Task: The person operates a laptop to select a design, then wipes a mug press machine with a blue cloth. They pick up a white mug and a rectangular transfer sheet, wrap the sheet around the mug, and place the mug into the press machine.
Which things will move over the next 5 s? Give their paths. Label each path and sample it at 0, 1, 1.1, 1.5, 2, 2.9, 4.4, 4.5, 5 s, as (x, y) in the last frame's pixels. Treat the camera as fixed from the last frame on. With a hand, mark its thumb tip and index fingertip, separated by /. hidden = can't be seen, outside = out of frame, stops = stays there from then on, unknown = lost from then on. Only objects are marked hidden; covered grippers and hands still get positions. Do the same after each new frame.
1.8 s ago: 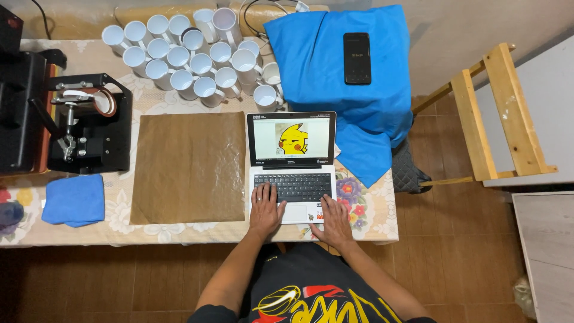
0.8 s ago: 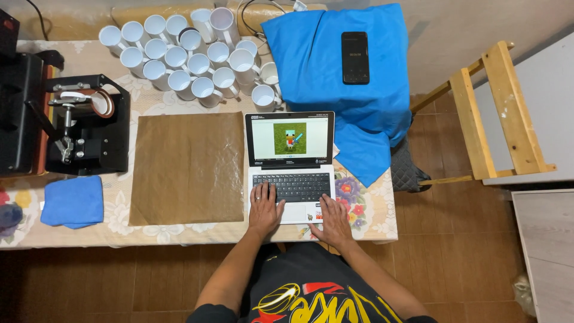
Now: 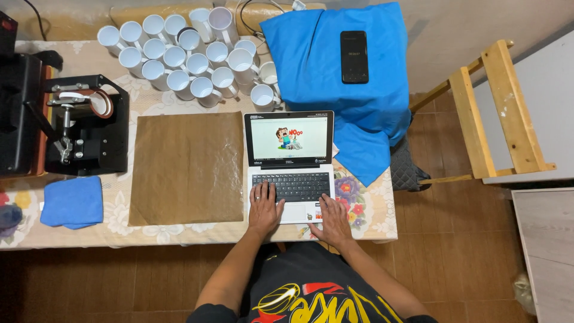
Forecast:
right hand: (309, 224)/(319, 198) (309, 223)/(319, 199) (309, 223)/(318, 199) (309, 223)/(318, 199) (309, 223)/(318, 199) (298, 226)/(289, 215) (301, 223)/(293, 213) stops

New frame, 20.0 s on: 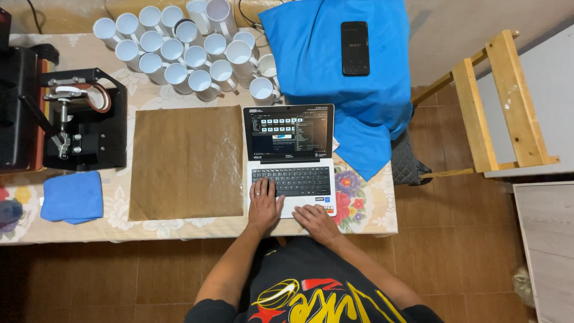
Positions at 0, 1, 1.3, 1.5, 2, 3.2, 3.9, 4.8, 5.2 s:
left hand: (284, 195)/(274, 182) (280, 185)/(266, 171) (278, 186)/(265, 172) (278, 188)/(266, 174) (284, 194)/(273, 181) stops

